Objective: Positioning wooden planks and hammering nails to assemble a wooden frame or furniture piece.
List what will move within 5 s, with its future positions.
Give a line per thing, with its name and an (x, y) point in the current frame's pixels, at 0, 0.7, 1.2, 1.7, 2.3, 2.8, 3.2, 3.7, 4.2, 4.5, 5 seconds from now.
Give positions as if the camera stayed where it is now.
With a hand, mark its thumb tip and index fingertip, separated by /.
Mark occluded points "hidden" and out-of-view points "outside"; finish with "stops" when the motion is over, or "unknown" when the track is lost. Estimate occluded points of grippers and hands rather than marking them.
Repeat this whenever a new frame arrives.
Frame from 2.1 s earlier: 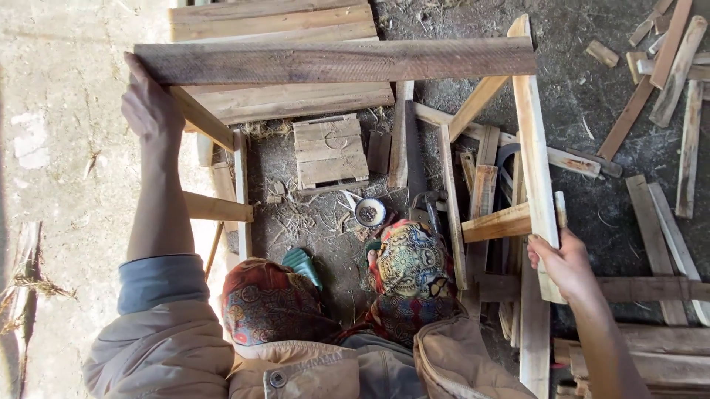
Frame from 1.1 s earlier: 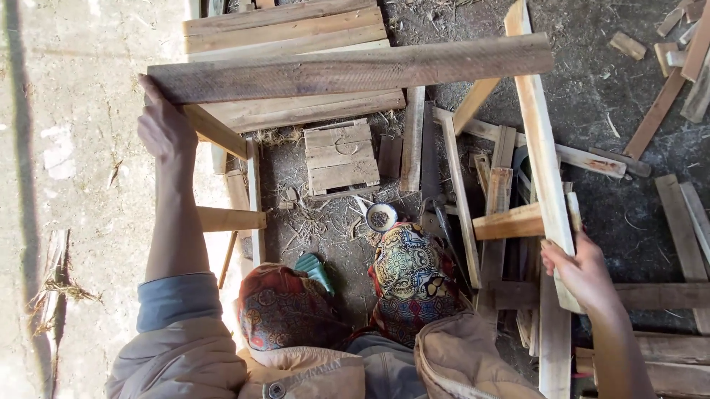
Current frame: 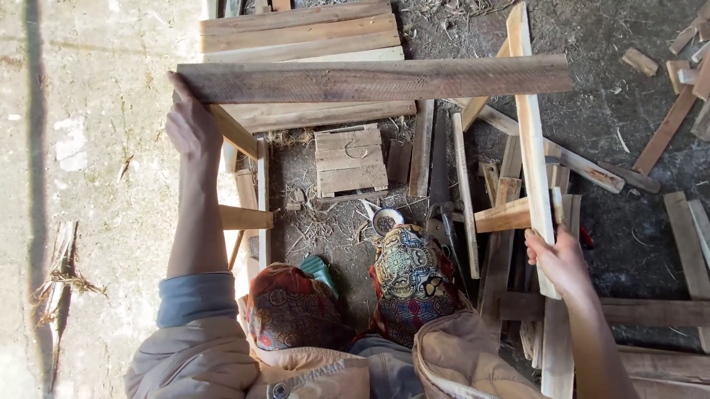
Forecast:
brown wooden side frame: (233, 213) (233, 213) (226, 211) (238, 212) (231, 212) (234, 201) (227, 198) (227, 195) stops
claw hammer: (448, 227) (448, 227) (448, 227) (448, 227) (448, 227) (448, 227) (448, 227) (448, 227) (448, 227) (448, 222) (417, 235)
left hand: (204, 94)/(166, 73) (201, 106)/(179, 68) (222, 161)/(180, 125) (230, 203)/(200, 162) (232, 183)/(208, 162) (224, 177)/(209, 151) (217, 175)/(203, 149) (204, 166)/(197, 152) (209, 164)/(202, 145) stops
right hand: (530, 235)/(535, 231) (534, 232)/(572, 192) (535, 229)/(568, 194) (539, 221)/(579, 185) (539, 224)/(578, 186) (401, 191)/(410, 174) (395, 188)/(401, 183) (426, 243)/(438, 242) (426, 231)/(444, 230) (452, 242)/(458, 236) (419, 254)/(426, 249)

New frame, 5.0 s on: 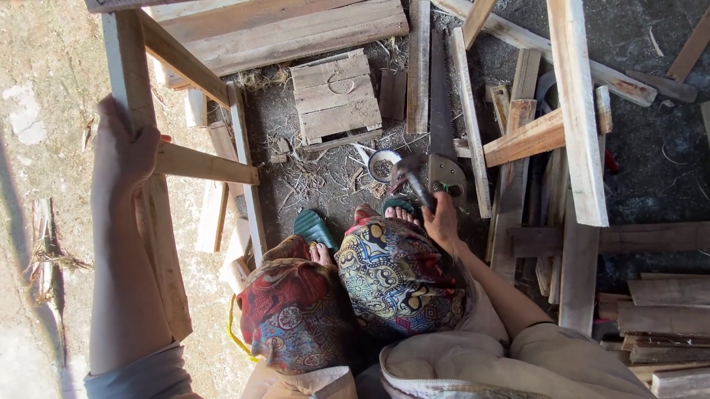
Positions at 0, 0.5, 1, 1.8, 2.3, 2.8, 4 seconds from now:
claw hammer: (419, 188) (348, 208) (365, 207) stops
hand saw: (442, 124) (442, 124) (442, 121) (447, 156) (452, 181) (701, 278) hidden
right hand: (424, 204)/(432, 197) (381, 228)/(388, 213) (429, 188)/(452, 176) (442, 177)/(459, 162) (493, 245)/(504, 227) outside/(701, 331) (380, 129)/(399, 112)

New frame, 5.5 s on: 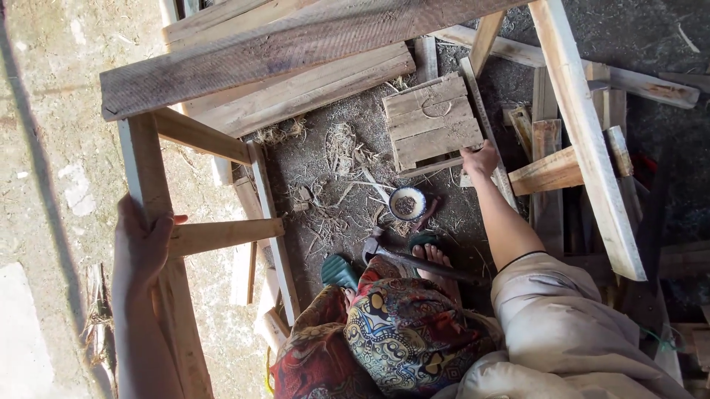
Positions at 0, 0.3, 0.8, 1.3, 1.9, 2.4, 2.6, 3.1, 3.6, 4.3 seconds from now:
long dark wooden plank: (322, 40) (322, 40) (322, 40) (322, 40) (322, 40) (322, 40) (322, 40) (322, 40) (322, 40) (285, 78)
pale wooden side frame: (544, 127) (544, 127) (544, 127) (544, 127) (544, 127) (544, 127) (544, 127) (544, 127) (544, 127) (499, 141)
brown wooden side frame: (200, 237) (200, 238) (199, 234) (198, 233) (196, 234) (206, 223) (208, 223) (206, 219) (215, 240) (215, 240)
left hand: (164, 221)/(151, 205) (162, 221)/(149, 206) (162, 220)/(150, 200) (172, 220)/(140, 187) (170, 235)/(121, 191) (184, 220)/(135, 178) (190, 218)/(141, 174) (185, 214)/(136, 173) (202, 132)/(181, 69) (208, 94)/(215, 47)
right hand: (462, 151)/(479, 145) (440, 153)/(454, 125) (399, 160)/(395, 136) (397, 199)/(394, 178) (424, 240)/(422, 226) (409, 210)/(423, 184) (401, 226)/(414, 197) (419, 223)/(417, 219) (439, 232)/(418, 239) (487, 208)/(459, 190)

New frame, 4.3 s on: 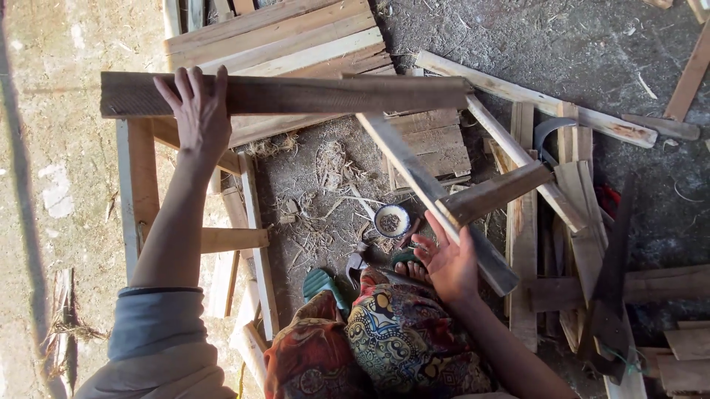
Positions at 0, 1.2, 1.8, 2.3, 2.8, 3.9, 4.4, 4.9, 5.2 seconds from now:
long dark wooden plank: (286, 94) (305, 38) (306, 31) (307, 42) (305, 53) (312, 57) (313, 54) (310, 61) (316, 50)
pale wooden side frame: (477, 166) (524, 129) (543, 135) (539, 141) (542, 160) (544, 174) (545, 174) (532, 174) (534, 166)
left hand: (211, 103)/(223, 61) (203, 74)/(193, 35) (209, 79)/(198, 31) (214, 78)/(201, 35) (215, 79)/(203, 33) (209, 81)/(207, 36) (211, 77)/(205, 34) (216, 77)/(205, 37) (213, 82)/(202, 38)
right hand: (464, 227)/(440, 210) (593, 190)/(548, 148) (630, 169)/(574, 147) (518, 61)/(556, 6) (551, 72)/(547, 82) (535, 80)/(534, 95) (549, 87)/(557, 74) (532, 75)/(558, 56) (534, 52)/(535, 55)

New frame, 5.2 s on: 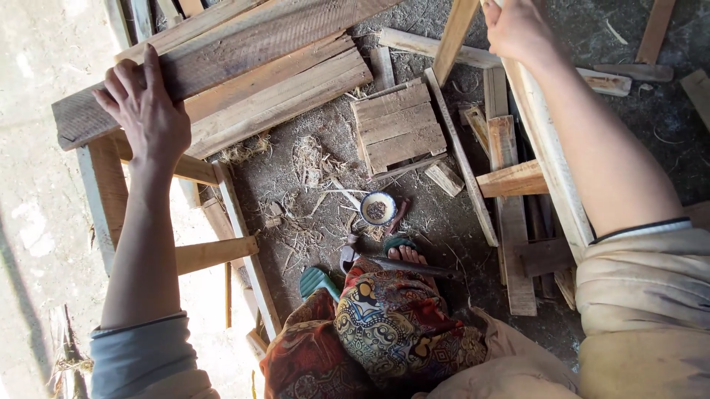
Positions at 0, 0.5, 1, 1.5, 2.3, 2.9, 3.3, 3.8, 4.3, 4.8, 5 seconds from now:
long dark wooden plank: (255, 40) (253, 38) (280, 40) (286, 38) (287, 33) (289, 34) (290, 36) (286, 43) (288, 44) (309, 33) (299, 30)
pale wooden side frame: (510, 133) (500, 135) (498, 135) (501, 131) (501, 131) (502, 131) (501, 130) (504, 130) (505, 133) (504, 131) (498, 125)
left hand: (171, 93)/(151, 48) (170, 94)/(150, 46) (183, 98)/(161, 70) (185, 97)/(151, 67) (193, 103)/(153, 56) (181, 103)/(158, 67) (184, 104)/(157, 73) (182, 103)/(154, 73) (183, 106)/(154, 76) (178, 147)/(88, 64) (120, 166)/(35, 138)
right hand: (494, 16)/(495, 20) (488, 9)/(503, 7) outside outside outside outside outside outside outside outside outside

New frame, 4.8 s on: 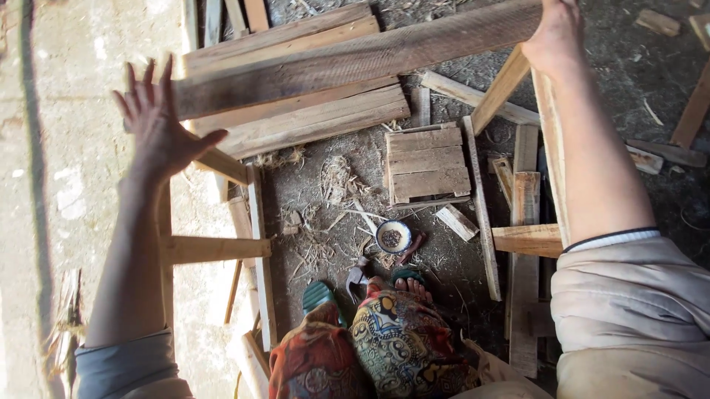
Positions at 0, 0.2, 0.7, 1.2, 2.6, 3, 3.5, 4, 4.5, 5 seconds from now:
long dark wooden plank: (361, 60) (351, 55) (362, 52) (344, 55) (339, 55) (338, 55) (335, 57) (334, 58) (335, 57) (339, 54)
left hand: (226, 141)/(169, 57) (167, 149)/(103, 112) (172, 142)/(141, 121) (161, 133)/(131, 105) (162, 142)/(134, 104) (158, 142)/(133, 103) (156, 144)/(132, 102) (156, 141)/(126, 106) (154, 142)/(127, 103) (155, 139)/(129, 100)
right hand: (530, 41)/outside (527, 38)/outside (516, 32)/outside (520, 40)/outside (530, 62)/(550, 6) (530, 61)/(549, 12) (527, 57)/(545, 12) (525, 65)/(543, 9) (529, 60)/(550, 10) (528, 58)/(543, 14)

